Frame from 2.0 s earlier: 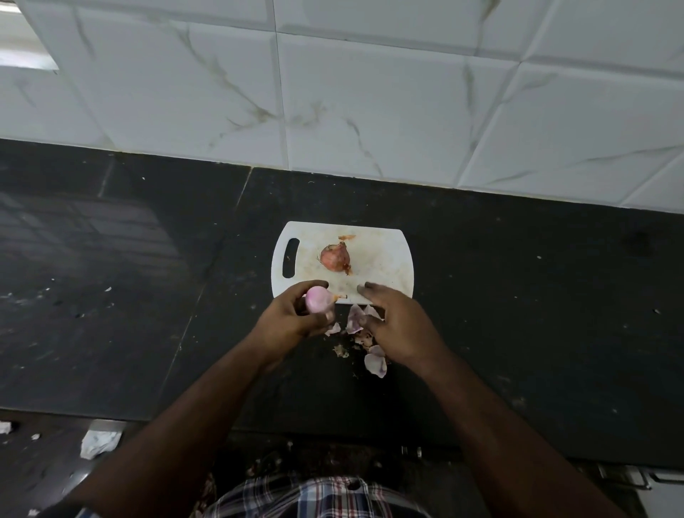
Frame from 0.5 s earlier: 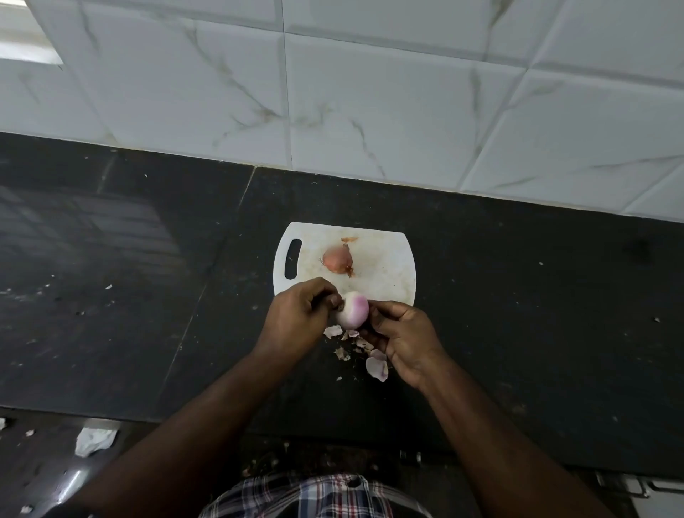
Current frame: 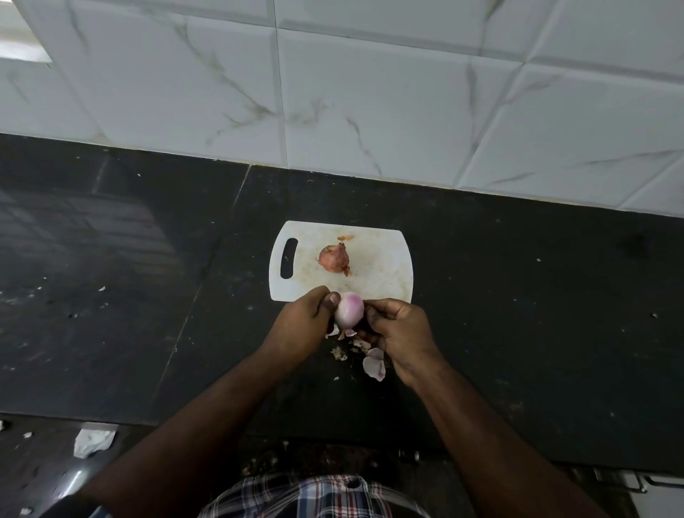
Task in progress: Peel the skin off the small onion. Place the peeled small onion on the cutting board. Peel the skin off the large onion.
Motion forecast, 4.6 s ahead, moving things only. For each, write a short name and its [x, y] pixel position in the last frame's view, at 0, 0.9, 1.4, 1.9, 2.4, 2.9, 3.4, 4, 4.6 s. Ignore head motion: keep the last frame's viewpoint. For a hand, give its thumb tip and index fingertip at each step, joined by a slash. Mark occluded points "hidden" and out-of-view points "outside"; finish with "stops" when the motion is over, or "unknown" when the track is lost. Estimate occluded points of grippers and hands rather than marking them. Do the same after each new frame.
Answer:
small pale pink onion: [349, 310] [376, 273] [362, 238] stops
large red onion: [333, 257] [333, 257] [333, 257] [333, 261] [339, 270] [340, 298] [340, 298] [339, 311] [338, 309]
left hand: [332, 292]/[327, 316] [326, 272]/[322, 298] [325, 278]/[319, 268] [322, 286]/[324, 256] [333, 270]/[333, 262] [342, 289]/[348, 283] [339, 293]/[343, 278] [337, 313]/[341, 290] [330, 308]/[338, 291]
right hand: [365, 313]/[357, 306] [393, 274]/[382, 267] [373, 234]/[380, 237] [330, 263]/[336, 262] [343, 253]/[338, 252] [346, 282]/[345, 277] [348, 288]/[348, 275] [354, 299]/[349, 297] [362, 307]/[361, 290]

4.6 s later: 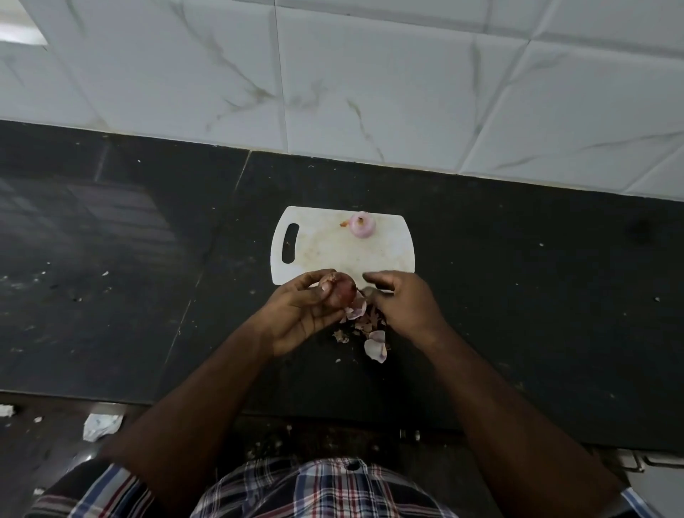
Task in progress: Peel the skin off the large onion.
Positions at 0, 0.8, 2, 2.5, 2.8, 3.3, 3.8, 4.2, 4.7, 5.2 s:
large red onion: [339, 290] [342, 289] [334, 274] [337, 282] [336, 285] [337, 279] [337, 286] [343, 283] [346, 276] [345, 277]
left hand: [332, 290]/[339, 274] [331, 276]/[348, 277] [332, 273]/[338, 267] [340, 291]/[345, 271] [337, 294]/[344, 272] [333, 284]/[340, 267] [337, 295]/[347, 271] [327, 283]/[337, 268] [337, 281]/[334, 280] [332, 284]/[329, 287]
right hand: [364, 289]/[362, 273] [368, 287]/[359, 280] [357, 295]/[352, 288] [342, 273]/[343, 265] [342, 274]/[340, 266] [365, 284]/[354, 272] [338, 292]/[336, 264] [349, 279]/[345, 264] [347, 273]/[348, 253] [348, 277]/[350, 258]

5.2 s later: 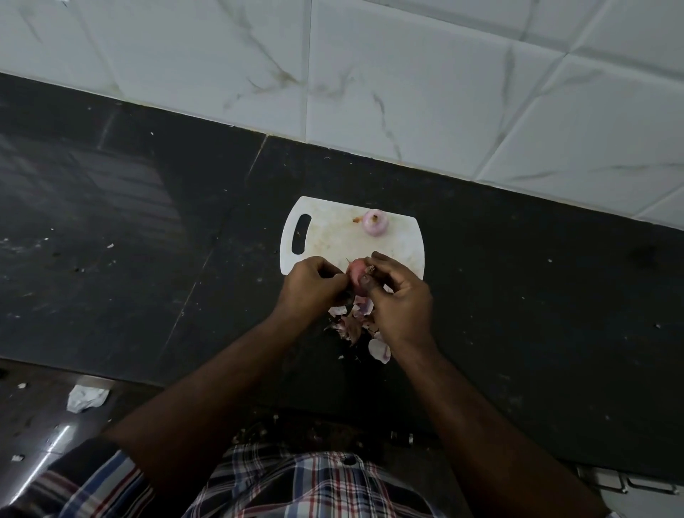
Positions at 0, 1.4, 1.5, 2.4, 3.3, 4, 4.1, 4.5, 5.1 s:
left hand: [344, 281]/[341, 283] [359, 270]/[353, 274] [352, 266]/[348, 274] [354, 272]/[361, 260] [356, 272]/[363, 260] [352, 271]/[363, 259] [344, 261]/[361, 254] [362, 292]/[369, 253] [365, 294]/[366, 261]
right hand: [362, 275]/[366, 255] [371, 280]/[372, 260] [371, 281]/[372, 260] [362, 278]/[363, 263] [359, 267]/[362, 260] [372, 270]/[366, 261] [373, 271]/[370, 253] [367, 270]/[367, 258] [377, 271]/[377, 272]

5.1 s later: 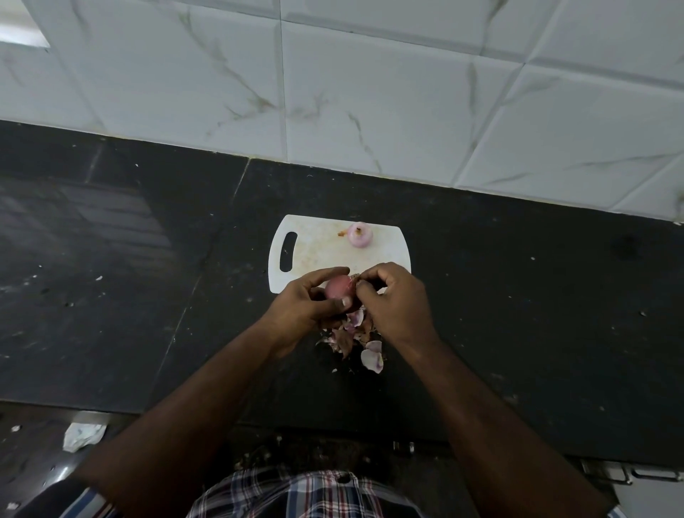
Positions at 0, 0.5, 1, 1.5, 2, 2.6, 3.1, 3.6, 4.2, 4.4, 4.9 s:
large red onion: [341, 293] [343, 294] [339, 294] [338, 294] [336, 296] [332, 295] [327, 296] [329, 296] [336, 290] [335, 288] [315, 288]
left hand: [351, 306]/[351, 273] [350, 299]/[354, 275] [348, 301]/[350, 277] [342, 309]/[348, 283] [336, 304]/[351, 284] [328, 304]/[350, 280] [318, 297]/[342, 275] [322, 289]/[340, 282] [340, 297]/[341, 273] [337, 295]/[341, 272] [312, 290]/[325, 269]
right hand: [361, 282]/[361, 283] [377, 278]/[369, 280] [362, 281]/[360, 281] [340, 287]/[342, 271] [355, 280]/[348, 276] [371, 273]/[364, 272] [349, 286]/[347, 263] [346, 275]/[341, 277] [359, 273]/[353, 276] [355, 269]/[353, 274] [387, 279]/[381, 279]

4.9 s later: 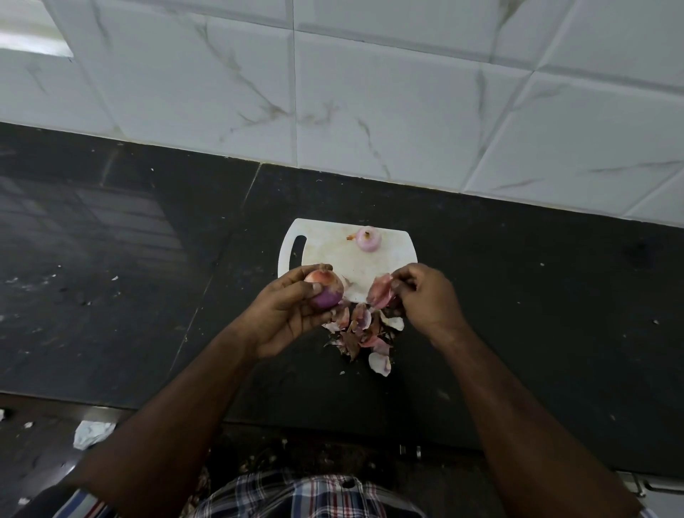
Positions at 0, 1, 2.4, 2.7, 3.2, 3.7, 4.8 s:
large red onion: [324, 289] [338, 293] [348, 292] [349, 296] [351, 298] [352, 297] [332, 287]
left hand: [322, 291]/[334, 272] [336, 294]/[341, 275] [340, 293]/[348, 271] [347, 300]/[352, 277] [348, 303]/[355, 278] [348, 299]/[353, 278] [316, 284]/[324, 271]
right hand: [395, 283]/[389, 282] [355, 277]/[349, 271] [361, 293]/[356, 279] [356, 292]/[351, 281] [356, 297]/[354, 279] [370, 306]/[359, 283] [375, 309]/[370, 299]

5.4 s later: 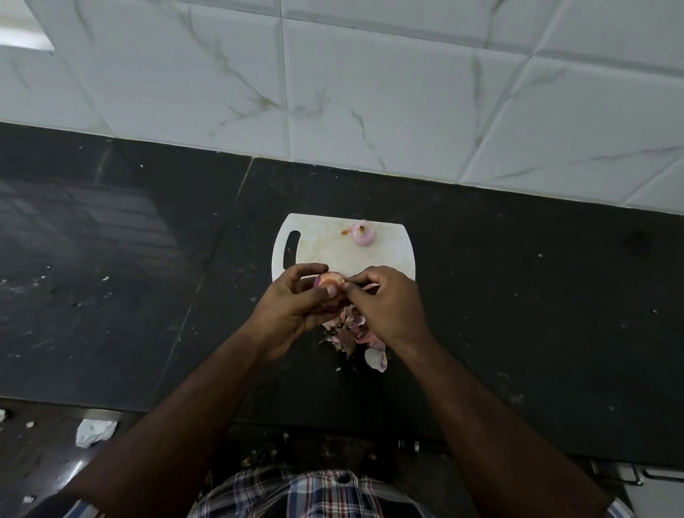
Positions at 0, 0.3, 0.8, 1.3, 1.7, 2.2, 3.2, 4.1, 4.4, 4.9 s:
left hand: [334, 291]/[330, 272] [334, 296]/[333, 276] [327, 291]/[332, 268] [341, 311]/[343, 275] [331, 299]/[340, 272] [326, 293]/[347, 282] [324, 298]/[334, 266] [323, 299]/[330, 272] [319, 296]/[327, 270] [319, 303]/[331, 273]
right hand: [345, 281]/[347, 282] [355, 285]/[361, 286] [370, 289]/[365, 275] [349, 298]/[346, 278] [366, 294]/[355, 281] [363, 292]/[352, 284] [344, 290]/[341, 274] [352, 289]/[343, 272] [354, 287]/[351, 269] [363, 284]/[358, 275]

